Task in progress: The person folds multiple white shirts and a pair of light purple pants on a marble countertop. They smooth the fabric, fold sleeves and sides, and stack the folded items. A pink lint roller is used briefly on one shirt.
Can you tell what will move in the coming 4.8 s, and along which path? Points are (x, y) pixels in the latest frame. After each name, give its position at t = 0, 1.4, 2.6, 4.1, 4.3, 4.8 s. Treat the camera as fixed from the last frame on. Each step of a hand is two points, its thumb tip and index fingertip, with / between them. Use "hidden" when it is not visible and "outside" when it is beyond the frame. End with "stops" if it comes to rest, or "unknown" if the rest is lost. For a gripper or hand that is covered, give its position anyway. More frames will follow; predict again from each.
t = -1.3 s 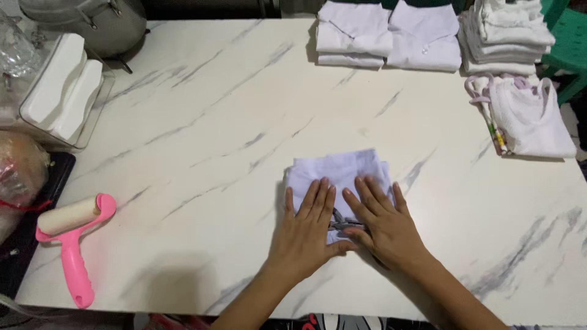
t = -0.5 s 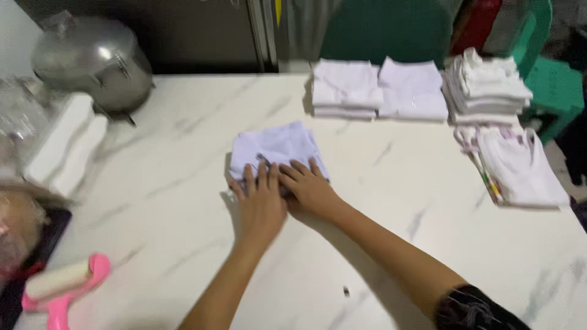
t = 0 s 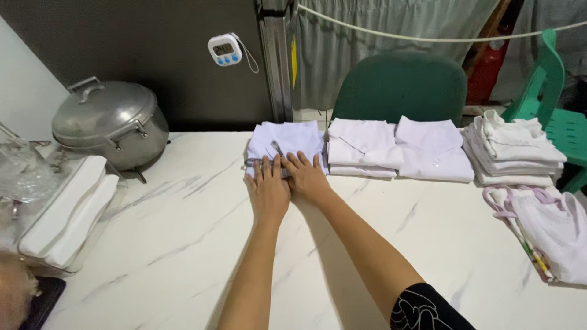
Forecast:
folded light purple garment with gray ribbon: (285, 148) (275, 134) stops
white shirt with dark sleeve stripes: hidden outside outside (322, 275) (340, 302) (336, 314)
left hand: (281, 179)/(274, 155) outside (415, 201)/(394, 194) outside outside (198, 242)/(174, 238)
right hand: (285, 179)/(283, 156) outside outside (491, 301)/(488, 286) outside (456, 203)/(463, 187)

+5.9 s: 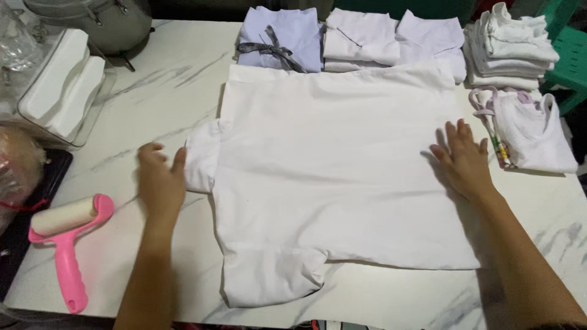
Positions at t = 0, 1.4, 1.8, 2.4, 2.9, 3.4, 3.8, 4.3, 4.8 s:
white shirt with dark sleeve stripes: (335, 170) (353, 207) (357, 186) (350, 181) (357, 183) (362, 188) (356, 191) (355, 183) (350, 188)
left hand: (182, 152)/(159, 150) (201, 325)/(213, 315) (239, 185)/(230, 208) (233, 201)/(223, 207) (213, 210)/(213, 218) (236, 197)/(219, 185) (235, 220)/(214, 196) (280, 237)/(253, 208) (220, 203)/(264, 212)
right hand: (437, 147)/(451, 123) (524, 276)/(513, 262) (499, 190)/(503, 178) (516, 196)/(545, 187) (518, 206)/(542, 192) (508, 193)/(548, 180) (499, 202)/(538, 186) (409, 170)/(410, 152) (315, 236)/(284, 229)

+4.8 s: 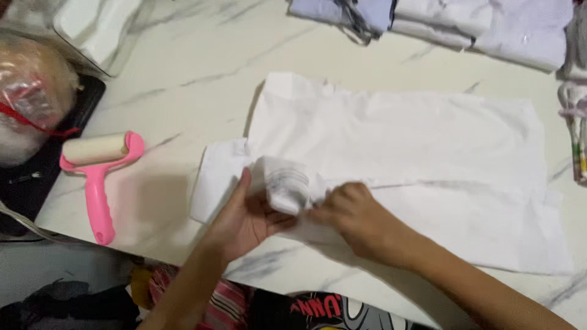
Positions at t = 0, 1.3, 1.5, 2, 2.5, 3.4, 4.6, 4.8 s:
white shirt with dark sleeve stripes: (385, 179) (386, 179) (386, 179) (397, 183) (387, 202) (386, 216) (384, 217) (382, 204)
left hand: (246, 173)/(288, 189) (313, 216)/(290, 164) (285, 121)/(260, 104) (272, 103)/(268, 88) (269, 188)/(267, 164) (264, 152)/(249, 165) (273, 155)/(262, 149) (266, 155)/(256, 154)
right hand: (339, 222)/(309, 211) (509, 203)/(538, 180) (552, 176)/(548, 151) (532, 163)/(543, 157) (529, 229)/(528, 220) (474, 201)/(497, 176) (338, 175)/(360, 149) (346, 172)/(364, 149)

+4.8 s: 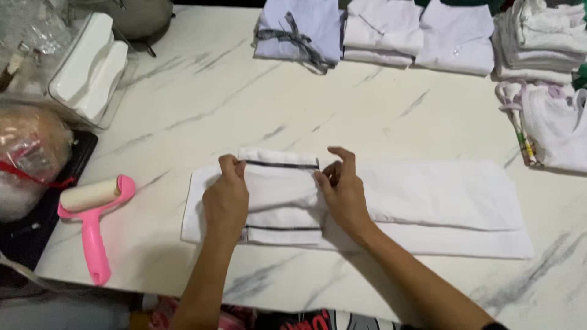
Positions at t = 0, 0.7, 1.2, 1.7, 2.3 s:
left hand: (243, 173)/(235, 173) (298, 193)/(277, 163) (311, 200)/(288, 166) (241, 172)/(203, 141) (278, 187)/(268, 149)
right hand: (318, 179)/(332, 157) (395, 199)/(408, 172) (487, 213)/(520, 214) (470, 178)/(510, 154) (515, 218)/(542, 202)

